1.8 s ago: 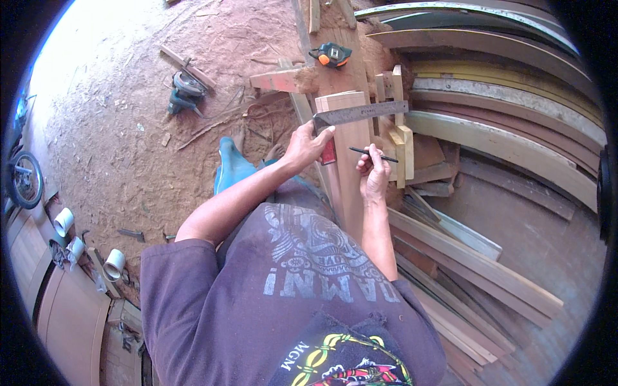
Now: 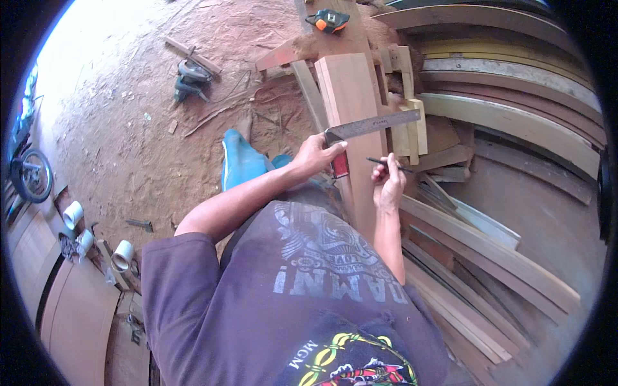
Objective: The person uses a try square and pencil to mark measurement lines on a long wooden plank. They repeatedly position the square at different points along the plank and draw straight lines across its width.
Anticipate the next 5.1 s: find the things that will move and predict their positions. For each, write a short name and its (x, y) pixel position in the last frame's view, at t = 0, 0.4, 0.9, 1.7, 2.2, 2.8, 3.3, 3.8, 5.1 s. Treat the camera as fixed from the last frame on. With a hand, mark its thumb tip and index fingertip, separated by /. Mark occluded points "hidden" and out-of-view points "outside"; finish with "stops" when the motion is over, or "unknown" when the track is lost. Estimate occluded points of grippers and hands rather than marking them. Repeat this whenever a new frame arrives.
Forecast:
try square with red handle: (359, 127) (355, 106) stops
dark pencil: (389, 165) (384, 165) (387, 167) (391, 157) (381, 106) (377, 90) (385, 122) stops
left hand: (343, 138)/(340, 141) (336, 120)/(334, 119) (340, 117)/(338, 113) (338, 119)/(334, 117) (338, 118)/(335, 115) (338, 117)/(336, 113) (341, 121)/(338, 119) stops
right hand: (394, 147)/(385, 152) (387, 156)/(380, 161) (392, 157)/(383, 163) (395, 146)/(386, 152) (377, 96)/(372, 104) (361, 86)/(364, 91) (384, 109)/(378, 116) (384, 117)/(377, 123) (384, 117)/(377, 122)

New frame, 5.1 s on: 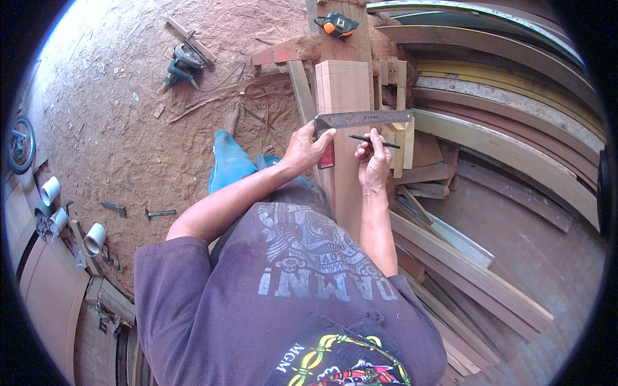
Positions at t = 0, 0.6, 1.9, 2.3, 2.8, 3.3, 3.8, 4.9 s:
try square with red handle: (351, 119) (349, 119) (324, 197) (303, 241) (317, 267) (343, 277) stops
dark pencil: (374, 141) (374, 110) (357, 263) (360, 254) (357, 274) (354, 300) (358, 302) (364, 300)
left hand: (332, 131)/(327, 129) (332, 131)/(327, 125) (294, 219)/(294, 213) (277, 260)/(277, 257) (297, 283)/(297, 277) (331, 286)/(330, 278) stops
right hand: (376, 132)/(368, 136) (361, 101)/(359, 108) (362, 257)/(362, 251) (364, 249)/(360, 246) (353, 270)/(354, 264) (351, 295)/(354, 290) (354, 296)/(358, 292) (360, 298)/(358, 291)

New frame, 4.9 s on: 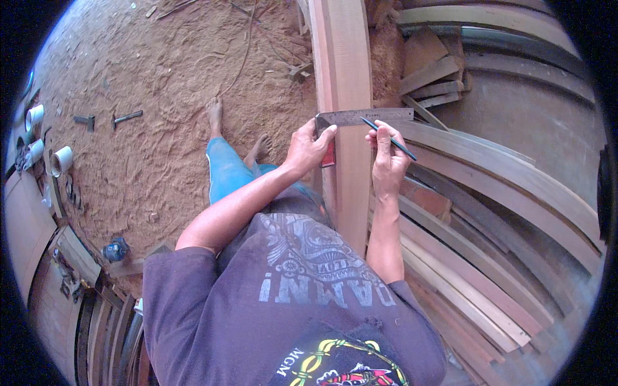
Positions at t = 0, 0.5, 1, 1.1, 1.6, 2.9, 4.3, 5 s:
try square with red handle: (351, 118) (340, 117) (335, 118) (351, 117) (352, 119) (352, 119) (341, 119) (329, 123)
dark pencil: (389, 139) (364, 106) (361, 112) (380, 122) (379, 144) (380, 142) (366, 107) (356, 117)
right hand: (382, 128)/(375, 124) (351, 102)/(346, 106) (349, 106)/(345, 110) (371, 114)/(362, 120) (379, 133)/(370, 138) (380, 130)/(370, 135) (350, 100)/(346, 107) (344, 111)/(343, 109)

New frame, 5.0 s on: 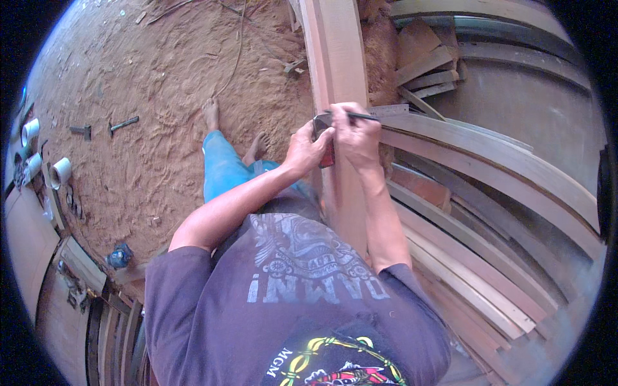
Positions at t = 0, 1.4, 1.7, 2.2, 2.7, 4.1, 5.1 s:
try square with red handle: (326, 121) (351, 142) stops
dark pencil: (353, 115) (367, 194) (367, 196) (367, 196) (383, 159) (380, 162) (372, 167)
left hand: (330, 132)/(327, 127) (334, 155)/(332, 148) stops
right hand: (341, 109)/(340, 107) (367, 181)/(366, 175) (368, 182)/(367, 177) (366, 183)/(368, 176) (382, 156)/(372, 148) (379, 151)/(367, 156) (377, 158)/(365, 162)

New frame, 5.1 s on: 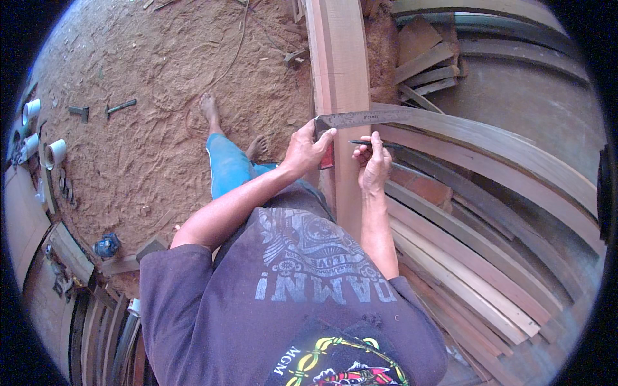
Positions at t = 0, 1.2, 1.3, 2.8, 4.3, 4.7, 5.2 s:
try square with red handle: (351, 119) (349, 123) (346, 125) (258, 104) (212, 213) (201, 205) (200, 224)
dark pencil: (372, 144) (381, 134) (378, 128) (357, 228) (360, 240) (362, 246) (268, 231)
left hand: (332, 130)/(329, 127) (332, 136)/(328, 131) (332, 136)/(328, 131) (231, 142)/(233, 138) (204, 238)/(205, 233) (194, 228)/(195, 225) (202, 233)/(196, 231)
right hand: (378, 134)/(364, 139) (378, 124)/(364, 128) (372, 121)/(360, 125) (362, 216)/(359, 212) (363, 233)/(369, 228) (363, 239)/(369, 233) (263, 224)/(263, 221)

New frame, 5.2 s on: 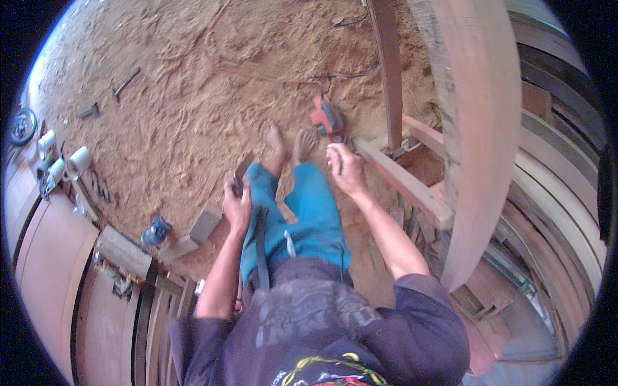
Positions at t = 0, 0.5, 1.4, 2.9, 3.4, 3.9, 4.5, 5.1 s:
try square with red handle: (240, 174) (239, 177) (253, 164) (461, 24) (468, 38) (470, 37) (466, 38) (460, 38)
dark pencil: (341, 160) (325, 160) (305, 159) (529, 153) (538, 128) (544, 105) (538, 57) (512, 25)
red electric planer: (326, 117) (324, 112) (403, 52) stops
left hand: (245, 184)/(238, 185) (235, 197)/(229, 195) (246, 176)/(245, 178) (445, 49)/(432, 47) (452, 62)/(440, 58) (458, 67)/(440, 62) (458, 65)/(443, 59) (459, 66)/(444, 55)
right hand: (332, 151)/(331, 147) (328, 130)/(337, 121) (301, 160)/(302, 151) (525, 138)/(514, 119) (532, 109)/(517, 92) (536, 83)/(522, 74) (528, 35)/(508, 33) (497, 7)/(482, 17)

